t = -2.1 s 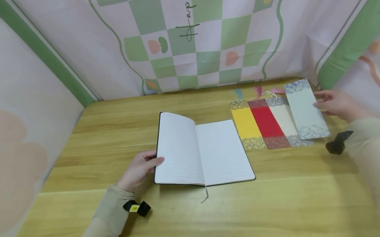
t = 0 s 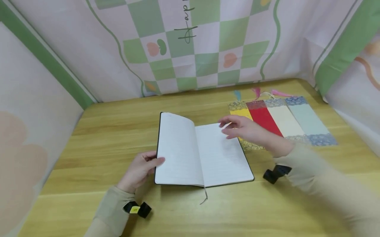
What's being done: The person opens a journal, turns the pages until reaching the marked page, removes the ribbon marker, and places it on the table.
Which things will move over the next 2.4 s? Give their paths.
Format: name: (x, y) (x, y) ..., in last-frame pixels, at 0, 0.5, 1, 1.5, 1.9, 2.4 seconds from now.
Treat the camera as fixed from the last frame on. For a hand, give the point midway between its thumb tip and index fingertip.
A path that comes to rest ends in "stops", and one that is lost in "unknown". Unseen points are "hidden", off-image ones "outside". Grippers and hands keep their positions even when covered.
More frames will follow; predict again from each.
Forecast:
black hardcover journal: (201, 152) (203, 153) (208, 153) (220, 148) (223, 151) hidden
left hand: (174, 158) (179, 153) (193, 144) (221, 157) (222, 167) unknown
right hand: (227, 127) (190, 138) (194, 131) (229, 125) (246, 139) unknown

